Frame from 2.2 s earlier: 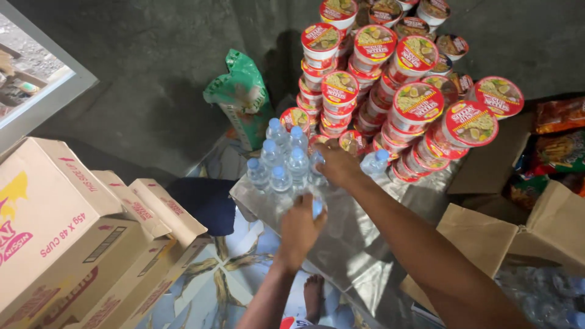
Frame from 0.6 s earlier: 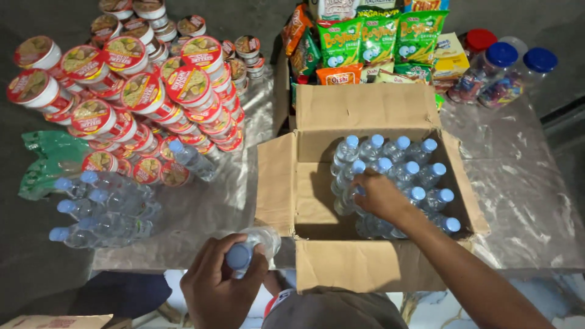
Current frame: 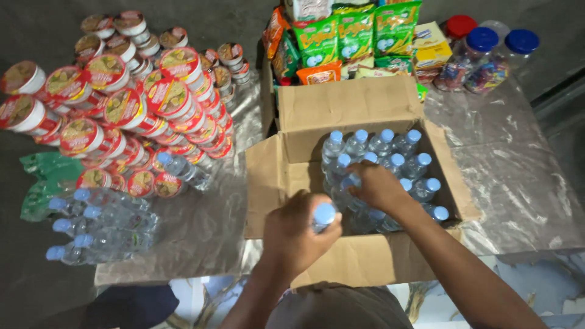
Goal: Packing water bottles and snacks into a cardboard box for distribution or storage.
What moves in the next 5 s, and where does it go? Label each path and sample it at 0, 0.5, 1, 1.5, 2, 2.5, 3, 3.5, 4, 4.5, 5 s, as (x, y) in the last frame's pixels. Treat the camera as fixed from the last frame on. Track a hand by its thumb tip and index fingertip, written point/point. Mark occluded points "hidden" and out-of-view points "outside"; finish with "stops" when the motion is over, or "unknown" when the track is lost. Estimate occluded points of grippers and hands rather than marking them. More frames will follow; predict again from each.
clear water bottle with blue cap: (323, 216) (347, 217) (340, 219) hidden hidden hidden hidden hidden (322, 228) stops
clear water bottle with blue cap: (346, 189) (330, 191) stops
clear water bottle with blue cap: (114, 242) (114, 242) (114, 242) (114, 242) (87, 250) (132, 268) (146, 306) (147, 297) (188, 289) (224, 271) (292, 182)
clear water bottle with blue cap: (122, 218) (122, 218) (122, 218) (122, 218) (122, 218) (105, 227) (117, 229) (170, 174) (288, 154) stops
left hand: (338, 218)/(327, 202) (358, 222)/(354, 208) (353, 232)/(344, 204) (202, 247)/(189, 238) (88, 240)/(48, 241) (119, 274)/(107, 267) (127, 306)/(116, 304) (134, 302)/(120, 299) (181, 295)/(166, 288) (222, 275)/(209, 266) (299, 184)/(294, 174)
right hand: (349, 192)/(347, 168) (381, 197)/(383, 181) (379, 204)/(383, 190) (293, 208)/(293, 193) (180, 239)/(176, 225) (89, 234)/(70, 214) (107, 228)/(99, 217) (162, 172)/(160, 143) (292, 146)/(288, 131) (295, 151)/(288, 135) (343, 167)/(348, 144)

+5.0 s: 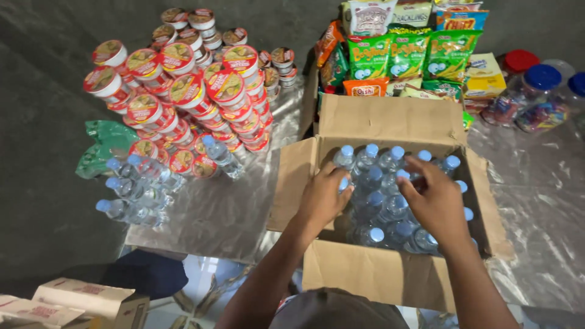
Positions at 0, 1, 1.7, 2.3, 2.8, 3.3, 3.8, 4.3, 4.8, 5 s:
clear water bottle with blue cap: (343, 186) (330, 188) stops
clear water bottle with blue cap: (128, 212) (128, 212) (96, 221) (134, 241) (119, 255) (172, 233) (231, 229) (285, 220) (337, 239) (335, 242)
clear water bottle with blue cap: (135, 191) (135, 191) (135, 191) (131, 196) (129, 198) (239, 169) (326, 212) stops
left hand: (352, 188)/(349, 177) (318, 202)/(309, 184) (118, 211)/(78, 206) (137, 246)/(126, 239) (120, 259)/(107, 256) (172, 237)/(161, 223) (230, 235)/(221, 217) (288, 218)/(284, 199) (344, 244)/(350, 231) (341, 250)/(345, 239)
right hand: (400, 180)/(408, 159) (401, 217)/(402, 204) (185, 217)/(181, 202) (126, 194)/(116, 182) (134, 192)/(130, 180) (259, 170)/(259, 152) (332, 212)/(333, 198) (332, 213)/(335, 194) (367, 215)/(376, 203) (371, 225)/(379, 212)

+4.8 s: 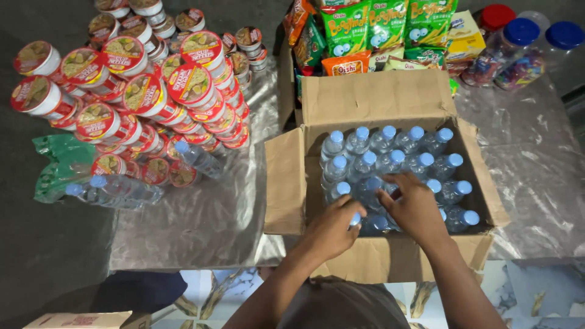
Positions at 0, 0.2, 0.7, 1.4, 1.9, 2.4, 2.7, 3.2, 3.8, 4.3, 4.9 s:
clear water bottle with blue cap: (350, 220) (346, 222) (340, 223) hidden hidden (333, 220) stops
clear water bottle with blue cap: (99, 196) (99, 196) (99, 196) (99, 196) (87, 197) (130, 245) (170, 255) (215, 246) (231, 260) (227, 262) (279, 204)
clear water bottle with blue cap: (126, 190) (126, 190) (126, 190) (126, 190) (126, 190) (125, 178) (140, 193) (264, 174) (306, 144) (308, 149) (306, 149)
left hand: (360, 226)/(364, 212) (354, 230)/(357, 219) (348, 229)/(345, 201) (154, 217)/(136, 206) (104, 197)/(85, 181) (138, 251)/(124, 245) (175, 262)/(162, 257) (221, 252)/(212, 240) (239, 266)/(229, 254) (236, 268)/(225, 256) (302, 202)/(290, 176)
right hand: (378, 192)/(386, 178) (384, 202)/(390, 186) (376, 197)/(381, 183) (279, 188)/(281, 175) (147, 210)/(141, 192) (132, 188)/(120, 170) (141, 199)/(139, 186) (293, 166)/(297, 144) (313, 132)/(313, 120) (309, 139)/(306, 131) (322, 141)/(323, 120)

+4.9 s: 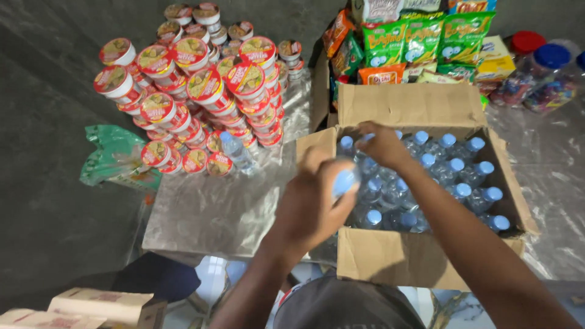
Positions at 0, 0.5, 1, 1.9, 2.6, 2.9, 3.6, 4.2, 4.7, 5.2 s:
clear water bottle with blue cap: (344, 181) (360, 169) (348, 172) stops
clear water bottle with blue cap: (239, 154) (239, 154) (239, 154) (229, 150) (280, 151) (351, 162) (359, 186) (350, 198) stops
cardboard box with blue and white flaps: (416, 181) (416, 181) (416, 181) (416, 181) (416, 181) (416, 181) (416, 181) (416, 181) (416, 181) (404, 178)
left hand: (355, 189)/(347, 164) (368, 172)/(369, 157) (351, 181)/(357, 167) (242, 151)/(231, 129) (278, 150)/(273, 119) (353, 166)/(362, 137) (365, 195)/(380, 180) (347, 209)/(365, 197) (307, 247)/(301, 236) (314, 234)/(312, 218)
right hand: (358, 148)/(359, 129) (397, 157)/(402, 141) (394, 165)/(399, 152) (388, 189)/(393, 178) (409, 194)/(415, 183) (421, 195)/(426, 185) (423, 198)/(427, 189) (425, 202)/(429, 193) (509, 262)/(523, 262) (556, 252)/(539, 255)

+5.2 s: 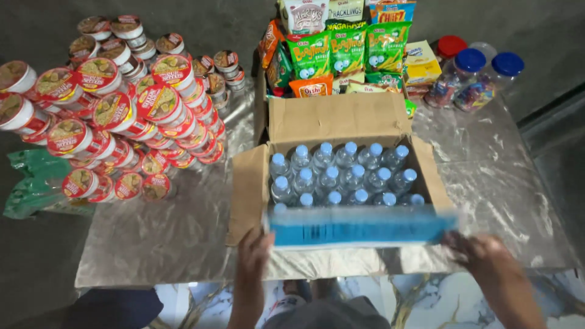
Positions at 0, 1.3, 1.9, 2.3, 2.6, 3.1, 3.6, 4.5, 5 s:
cardboard box with blue and white flaps: (346, 187) (345, 190) (351, 189) (359, 191) (357, 197) (365, 187) (352, 187) (352, 184) (348, 194)
left hand: (259, 253)/(259, 235) (260, 244)/(251, 239) (287, 234)/(266, 202) (282, 245)/(259, 192) (284, 244)/(262, 197) (287, 223)/(287, 207) (355, 216)/(345, 190) (395, 229)/(392, 208) (377, 219)/(374, 204)
right hand: (488, 246)/(474, 249) (424, 251)/(414, 223) (309, 217)/(306, 193) (317, 250)/(318, 241) (328, 287)/(324, 280) (348, 210)/(341, 197) (471, 211)/(476, 214) (412, 142)/(422, 129) (454, 122)/(424, 137)

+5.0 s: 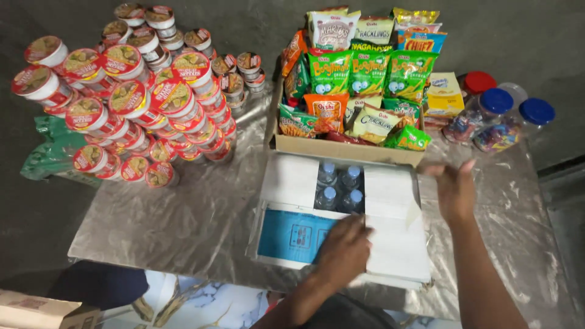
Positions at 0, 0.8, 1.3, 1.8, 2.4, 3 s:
left hand: (367, 245)/(367, 228) (311, 177)/(298, 164) (289, 176)/(275, 162) (279, 174)/(270, 164) (311, 180)/(285, 156) (301, 193)/(292, 167)
right hand: (462, 161)/(430, 169) (346, 186)/(329, 167) (354, 175)/(340, 167) (353, 187)/(337, 177) (338, 204)/(317, 176) (350, 197)/(355, 169)

